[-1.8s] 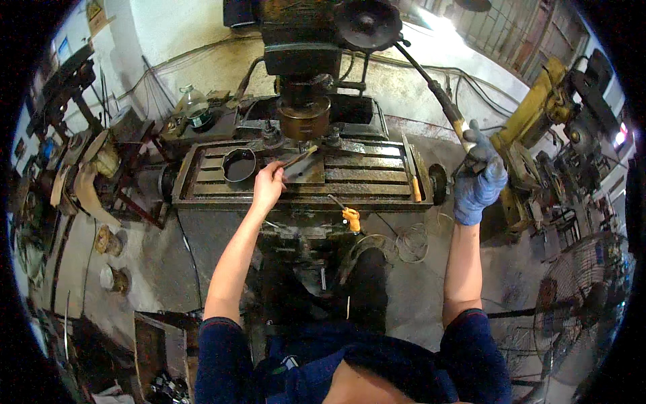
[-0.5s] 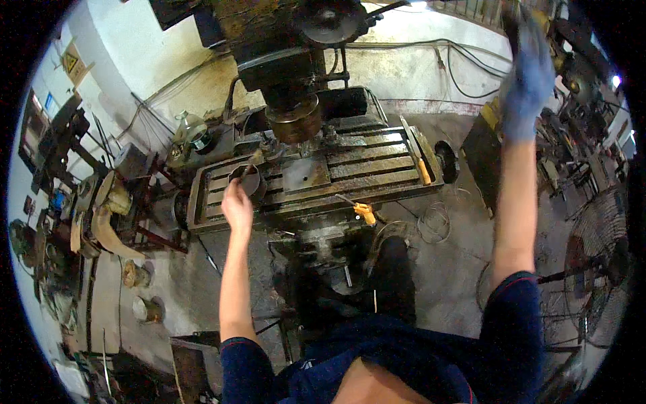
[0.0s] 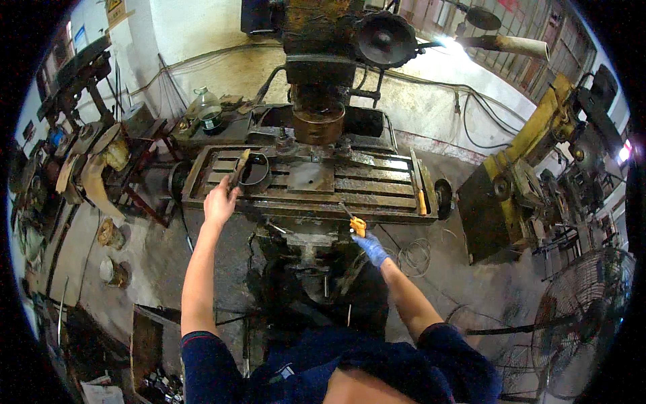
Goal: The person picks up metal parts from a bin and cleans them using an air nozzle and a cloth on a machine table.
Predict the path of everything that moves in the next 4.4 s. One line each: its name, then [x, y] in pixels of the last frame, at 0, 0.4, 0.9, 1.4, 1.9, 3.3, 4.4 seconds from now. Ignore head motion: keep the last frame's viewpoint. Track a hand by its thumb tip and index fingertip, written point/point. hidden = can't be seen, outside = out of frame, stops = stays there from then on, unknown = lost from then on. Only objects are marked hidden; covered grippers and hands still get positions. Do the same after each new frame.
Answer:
yellow air blow gun: [357, 225] [378, 204] [340, 176] [310, 242] [281, 284] [297, 281] [357, 226]
small shiny metal part: hidden hidden hidden hidden hidden [227, 259] [313, 161]
left hand: [236, 190]/[227, 176] [192, 227]/[190, 221] [192, 252]/[192, 241] [245, 262]/[249, 261] [190, 307]/[190, 298] [217, 260]/[219, 259] [312, 166]/[311, 161]
right hand: [354, 237]/[355, 233] [364, 220]/[378, 206] [340, 192]/[353, 192] [325, 253]/[340, 246] [305, 295]/[310, 287] [307, 298]/[318, 284] [369, 239]/[375, 236]

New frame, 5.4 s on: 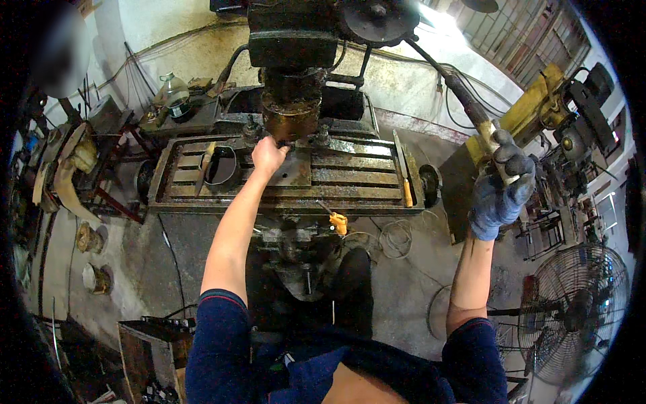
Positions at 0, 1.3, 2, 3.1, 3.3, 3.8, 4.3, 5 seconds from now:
yellow air blow gun: [337, 221] [337, 221] [337, 221] [337, 221] [337, 221] [337, 221] [348, 212] [256, 299]
long machine feed lever: [462, 93] [448, 115] hidden [507, 63] hidden hidden hidden [514, 29]
small shiny metal part: [284, 145] hidden hidden [265, 141] [265, 141] hidden hidden hidden
small shiny metal part: hidden hidden hidden hidden hidden hidden [126, 337] [205, 264]
left hand: [287, 150]/[274, 150] [224, 227]/[219, 204] [124, 308]/[108, 291] [181, 360]/[181, 362] [176, 358]/[176, 361] [175, 358]/[172, 357] [117, 335]/[121, 333] [196, 261]/[199, 262]
right hand: [535, 177]/[513, 159] [463, 169]/[453, 170] [436, 155]/[433, 144] [544, 121]/[554, 101] [482, 165]/[489, 138] [360, 213]/[359, 216] [349, 223]/[352, 226] [269, 305]/[291, 293]

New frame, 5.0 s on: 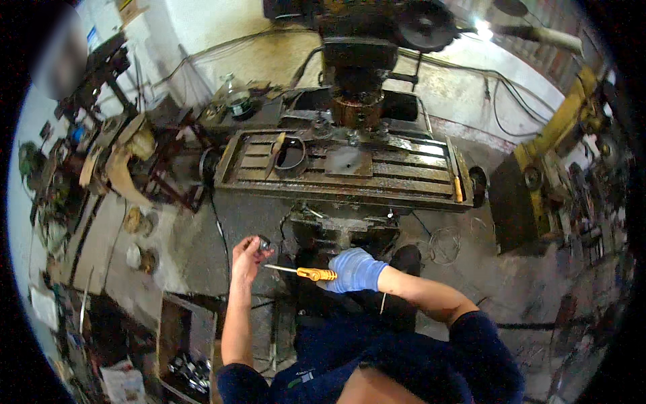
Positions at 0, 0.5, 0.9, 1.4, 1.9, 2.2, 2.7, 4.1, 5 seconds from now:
wooden-handled oil brush: [275, 154] [275, 154] [275, 154] [275, 154] [275, 154] [275, 154] [275, 154] [275, 154] [317, 149]
yellow air blow gun: [313, 274] [367, 157] [388, 171] [399, 178] [395, 209] stops
long machine feed lever: [525, 32] [525, 32] [525, 32] [525, 32] [525, 32] [525, 32] [525, 32] [493, 89] [497, 95]
small shiny metal part: [263, 243] [256, 245] [288, 237] [328, 184] [339, 161] [347, 144] [340, 141] [338, 141] [350, 140]
left hand: [255, 240]/[258, 241] [246, 243]/[247, 244] [279, 230]/[280, 232] [324, 181]/[322, 179] [339, 167]/[337, 160] [347, 149]/[346, 142] [344, 146]/[334, 140] [338, 148]/[334, 141] [304, 155]/[306, 153]
right hand: [323, 281]/[345, 273] [367, 173]/[376, 175] [384, 185]/[397, 190] [392, 198]/[397, 193] [399, 224]/[405, 221] [428, 244]/[431, 240] [559, 103]/[554, 84] [550, 153]/[531, 137] [551, 150]/[534, 139]

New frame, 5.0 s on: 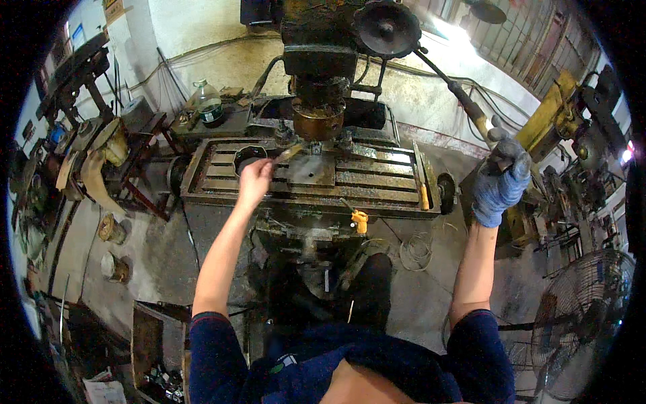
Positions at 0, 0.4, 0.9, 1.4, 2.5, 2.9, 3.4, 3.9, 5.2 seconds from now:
wooden-handled oil brush: [282, 158] [302, 154] [314, 161] [311, 164] [311, 156] [308, 152] [237, 155] [244, 162] [244, 162]
yellow air blow gun: [359, 219] [359, 219] [359, 219] [359, 219] [359, 219] [359, 219] [359, 219] [362, 218] [318, 270]
long machine feed lever: [465, 102] [461, 104] [455, 107] [449, 112] [469, 95] [494, 60] [497, 44] stops
left hand: [269, 163]/[271, 161] [296, 156]/[295, 152] [299, 166]/[299, 161] [297, 172]/[297, 167] [301, 168]/[298, 160] [298, 161]/[297, 153] [238, 170]/[235, 161] [223, 192]/[215, 179] [261, 248]/[266, 240]
right hand: [520, 156]/[503, 145] [518, 161]/[496, 152] [505, 172]/[484, 168] [495, 179]/[473, 177] [524, 140]/[506, 129] [545, 74]/[543, 57] [412, 208]/[411, 206] [354, 228]/[359, 224] [329, 282]/[346, 270]

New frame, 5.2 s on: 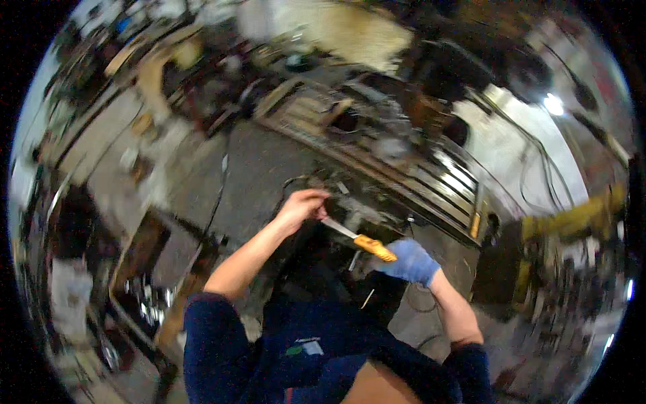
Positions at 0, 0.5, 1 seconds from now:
yellow air blow gun: [371, 246] [346, 251] [350, 248]
left hand: [319, 201]/[326, 195] [184, 234]/[182, 222] [174, 285]/[167, 282]
right hand: [376, 262]/[391, 258] [355, 270]/[357, 257] [359, 267]/[360, 255]

